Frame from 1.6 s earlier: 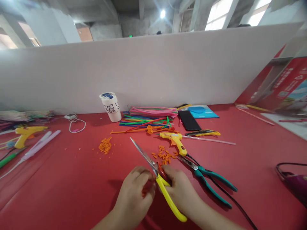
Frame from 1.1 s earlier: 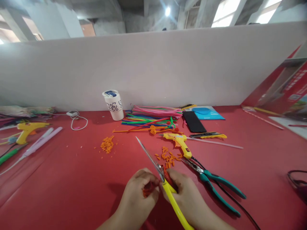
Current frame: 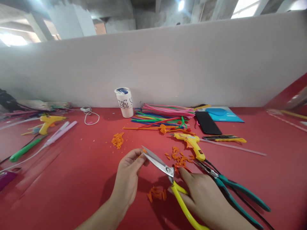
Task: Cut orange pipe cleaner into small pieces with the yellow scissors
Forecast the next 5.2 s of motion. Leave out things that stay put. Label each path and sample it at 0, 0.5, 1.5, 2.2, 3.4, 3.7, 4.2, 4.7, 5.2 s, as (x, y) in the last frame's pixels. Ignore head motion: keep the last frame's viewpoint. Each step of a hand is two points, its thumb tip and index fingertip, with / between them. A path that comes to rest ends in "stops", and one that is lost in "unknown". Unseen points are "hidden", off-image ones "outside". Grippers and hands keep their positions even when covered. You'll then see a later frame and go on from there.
yellow-handled scissors: (173, 181) (173, 181) (172, 181) (183, 174) (177, 177) (175, 176) (173, 179) stops
short orange pipe cleaner piece: (144, 151) (144, 150) (142, 151) (172, 182) (161, 168) (148, 154) (144, 151) stops
left hand: (145, 155)/(146, 156) (144, 154)/(147, 157) (145, 154)/(146, 156) (174, 186)/(172, 189) (161, 172)/(162, 173) (148, 156)/(148, 158) (146, 156)/(147, 156) stops
right hand: (172, 186)/(181, 183) (172, 187)/(182, 185) (172, 187)/(181, 185) (173, 180)/(177, 184) (172, 182)/(184, 186) (172, 182)/(182, 181) (173, 184)/(182, 181) stops

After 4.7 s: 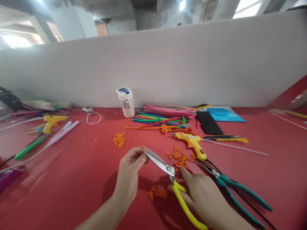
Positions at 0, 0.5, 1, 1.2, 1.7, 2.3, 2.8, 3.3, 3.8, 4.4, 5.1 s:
yellow-handled scissors: (173, 180) (174, 179) (173, 178) (174, 177) (185, 173) (182, 174) (180, 174) (177, 176) (174, 180) (174, 180) (184, 173)
short orange pipe cleaner piece: (144, 149) (144, 150) (144, 150) (145, 151) (173, 184) (175, 183) (172, 182) (152, 157) (143, 152) (143, 152) (163, 168)
left hand: (146, 155)/(147, 154) (146, 155)/(147, 154) (146, 154)/(147, 153) (148, 156)/(148, 157) (174, 190)/(175, 193) (156, 166)/(156, 178) (169, 186)/(174, 189) (153, 161)/(152, 160) (149, 154)/(148, 158) (149, 155)/(148, 157) (164, 171)/(163, 173)
right hand: (172, 184)/(181, 182) (174, 183)/(182, 184) (175, 183)/(182, 181) (172, 181)/(182, 184) (174, 182)/(177, 184) (180, 186)/(184, 185) (178, 185)/(182, 184) (173, 187)/(184, 183) (173, 185)/(180, 182) (174, 186)/(181, 182) (175, 177)/(182, 183)

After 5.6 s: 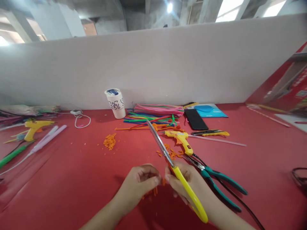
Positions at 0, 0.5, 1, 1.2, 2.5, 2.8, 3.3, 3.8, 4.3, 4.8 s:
yellow-handled scissors: (175, 168) (175, 164) (162, 174) (160, 177) (167, 172) (178, 166) (175, 172) (186, 144) (182, 148) (173, 156)
short orange pipe cleaner piece: (164, 181) (158, 171) (133, 148) (131, 149) (136, 152) (155, 169) (162, 178) (177, 154) hidden hidden
left hand: (162, 181)/(161, 184) (159, 174)/(158, 176) (133, 154)/(133, 156) (131, 154)/(132, 153) (136, 155)/(137, 156) (155, 170)/(154, 173) (161, 176)/(164, 187) (142, 158)/(138, 169) (134, 156)/(137, 157) (158, 188)/(162, 194)
right hand: (164, 179)/(170, 181) (165, 171)/(167, 174) (161, 180)/(169, 178) (159, 181)/(167, 179) (160, 178)/(170, 183) (163, 171)/(167, 176) (164, 178)/(167, 181) (178, 152)/(180, 153) (177, 154)/(179, 158) (172, 162)/(181, 167)

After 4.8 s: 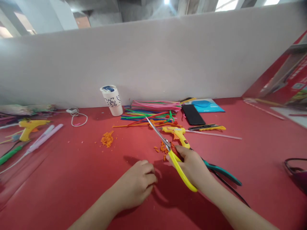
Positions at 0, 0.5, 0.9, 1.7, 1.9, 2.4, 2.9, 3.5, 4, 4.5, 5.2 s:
yellow-handled scissors: (170, 151) (165, 161) (162, 166) (162, 170) (160, 167) (160, 169) (160, 171) (160, 172) (161, 173) (164, 167) (167, 165)
short orange pipe cleaner piece: hidden (154, 172) (157, 172) (155, 171) (142, 157) (130, 145) (129, 147) (128, 148) (128, 148) (143, 159) (158, 175)
left hand: (155, 183)/(159, 188) (150, 173)/(154, 176) (154, 174)/(158, 176) (154, 173)/(154, 174) (144, 159)/(143, 158) (131, 150)/(132, 152) (132, 151)/(133, 151) (131, 150)/(132, 150) (131, 150)/(132, 149) (144, 162)/(145, 162) (157, 177)/(157, 177)
right hand: (169, 158)/(178, 161) (165, 170)/(173, 170) (161, 174)/(166, 175) (159, 175)/(171, 176) (157, 178)/(168, 175) (158, 174)/(167, 172) (159, 176)/(167, 172) (158, 178)/(167, 174) (158, 178)/(167, 173) (158, 170)/(165, 175) (164, 178)/(167, 176)

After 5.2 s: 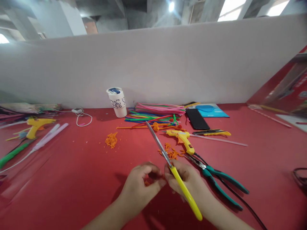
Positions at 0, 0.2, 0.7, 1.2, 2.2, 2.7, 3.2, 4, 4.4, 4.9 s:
yellow-handled scissors: (172, 169) (172, 169) (168, 169) (165, 173) (165, 173) (170, 169) (174, 174) (166, 172) (165, 175) (165, 175)
short orange pipe cleaner piece: (164, 178) (162, 177) (143, 154) (136, 148) (134, 148) (149, 159) (163, 182) (140, 153) (135, 149) (135, 149)
left hand: (163, 180)/(163, 180) (159, 179)/(162, 182) (144, 156)/(144, 156) (138, 151)/(139, 152) (137, 151)/(138, 151) (149, 162)/(149, 164) (162, 186)/(163, 186) (141, 155)/(142, 156) (139, 153)/(139, 153) (139, 153)/(139, 153)
right hand: (169, 181)/(172, 179) (169, 179)/(172, 179) (164, 177)/(176, 176) (164, 177)/(172, 174) (167, 177)/(175, 176) (165, 173)/(173, 178) (165, 181)/(170, 183) (164, 179)/(174, 177) stops

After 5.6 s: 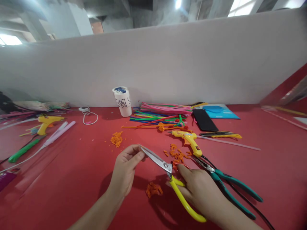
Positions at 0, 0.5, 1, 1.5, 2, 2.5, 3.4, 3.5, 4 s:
yellow-handled scissors: (171, 176) (186, 171) (179, 170) (180, 168) (177, 176) (171, 174) (168, 177) stops
short orange pipe cleaner piece: (141, 149) (170, 183) (170, 181) (169, 175) (168, 176) (143, 151) (139, 149) stops
left hand: (144, 152)/(145, 151) (171, 192)/(170, 190) (164, 178)/(165, 176) (169, 178)/(166, 179) (168, 180)/(166, 181) (146, 155)/(146, 156) (141, 153)/(141, 155) stops
right hand: (170, 180)/(181, 181) (173, 178)/(171, 177) (178, 183)/(182, 182) (175, 178)/(174, 177) (173, 182)/(182, 184) (172, 180)/(180, 178) (171, 179)/(176, 178) stops

